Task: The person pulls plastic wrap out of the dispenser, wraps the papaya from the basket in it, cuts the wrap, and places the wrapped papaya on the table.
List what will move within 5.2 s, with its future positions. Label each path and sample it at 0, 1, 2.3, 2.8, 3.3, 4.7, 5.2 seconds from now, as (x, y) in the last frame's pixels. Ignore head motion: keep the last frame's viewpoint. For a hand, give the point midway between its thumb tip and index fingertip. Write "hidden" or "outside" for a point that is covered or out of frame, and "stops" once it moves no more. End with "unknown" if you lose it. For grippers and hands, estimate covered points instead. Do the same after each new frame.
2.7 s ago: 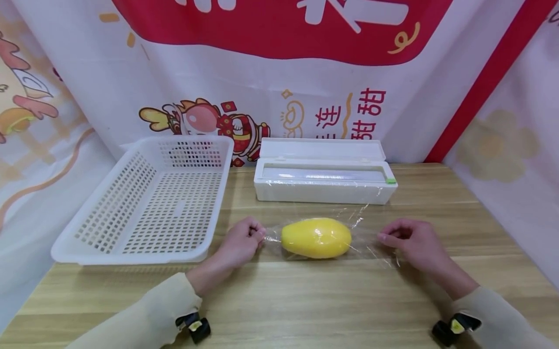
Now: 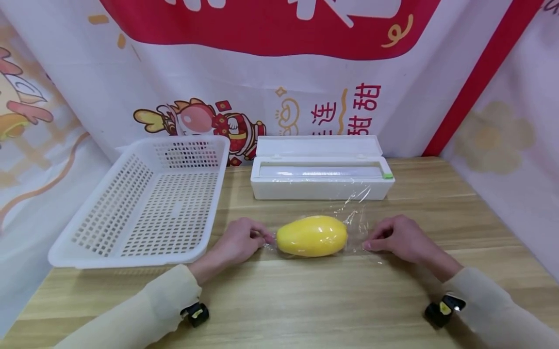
clear plastic wrap sheet: (319, 226) (320, 225) (288, 215) stops
left hand: (264, 241) (264, 236) (330, 198) (366, 175) (379, 169) (389, 176) (386, 177)
right hand: (360, 244) (368, 244) (385, 196) (386, 176) (380, 176) stops

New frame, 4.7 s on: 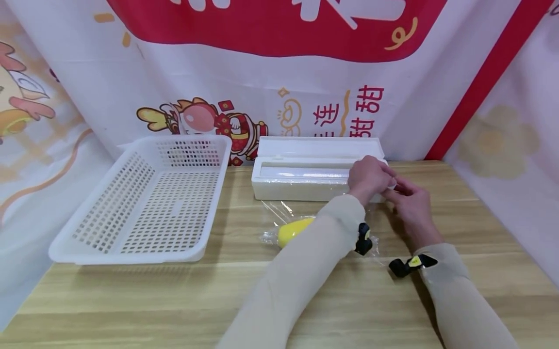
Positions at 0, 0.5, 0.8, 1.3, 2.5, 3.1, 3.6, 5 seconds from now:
green slide cutter of the dispenser: (390, 179) (389, 178) (387, 179) (385, 180) (335, 177) (306, 177) (299, 178) (271, 176)
left hand: (390, 179) (388, 180) (383, 180) (375, 177) (323, 178) (302, 178) (294, 178) (267, 175)

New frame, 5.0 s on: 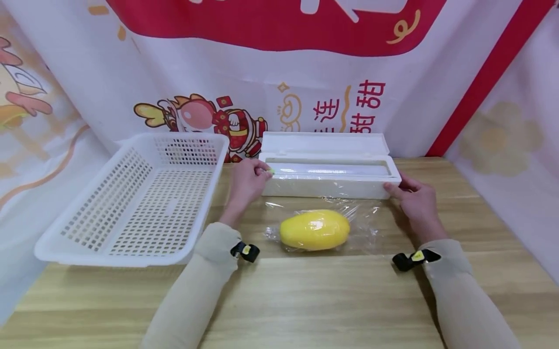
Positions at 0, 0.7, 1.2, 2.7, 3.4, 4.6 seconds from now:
left hand: (267, 171) (260, 171) (258, 170) (268, 177) (265, 187) (265, 206)
right hand: (386, 175) (387, 176) (386, 177) (380, 182) (384, 194) (386, 220)

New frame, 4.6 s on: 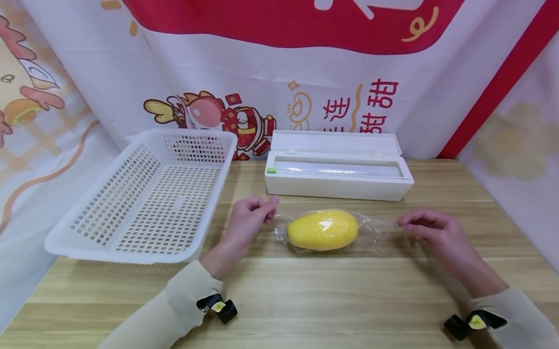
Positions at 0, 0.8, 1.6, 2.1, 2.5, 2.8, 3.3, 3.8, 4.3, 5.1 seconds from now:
clear plastic wrap sheet: (331, 228) (331, 232) (330, 232) (334, 231) (333, 240) (328, 243) (322, 242) (324, 241) (325, 240) (325, 226)
left hand: (272, 205) (280, 222) (281, 206) (309, 222) (313, 217) (316, 215) (304, 222) (316, 231) (321, 234) (323, 234)
right hand: (396, 223) (371, 234) (369, 221) (341, 207) (336, 220) (332, 224) (335, 227) (331, 230) stops

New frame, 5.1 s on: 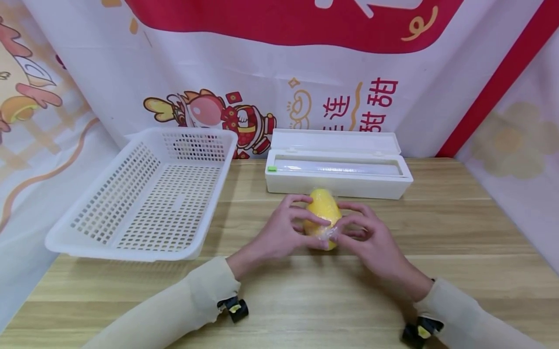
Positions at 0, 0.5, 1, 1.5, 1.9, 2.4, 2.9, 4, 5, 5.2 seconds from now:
left hand: (323, 232) (320, 219) (320, 211) (315, 214) (315, 216) (317, 220) (317, 219) (323, 221) (296, 194) (295, 196)
right hand: (328, 232) (328, 219) (325, 220) (327, 219) (330, 219) (333, 222) (333, 221) (321, 194) (337, 205) (333, 215)

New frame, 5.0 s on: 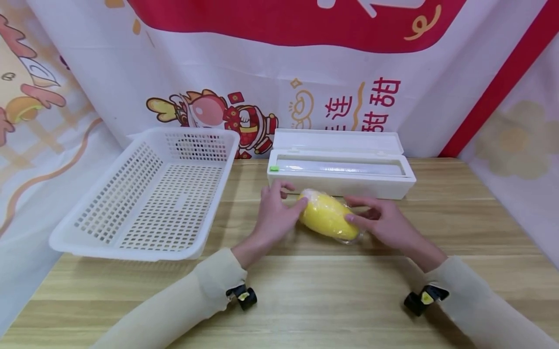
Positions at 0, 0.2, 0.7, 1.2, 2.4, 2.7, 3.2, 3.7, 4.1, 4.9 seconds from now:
left hand: (298, 194) (297, 196) (299, 221) (318, 232) (323, 225) (322, 224) (317, 230) (318, 225) (315, 229) (320, 225)
right hand: (340, 206) (335, 215) (339, 224) (331, 227) (323, 222) (323, 223) (327, 221) (322, 236) (319, 232) (322, 228)

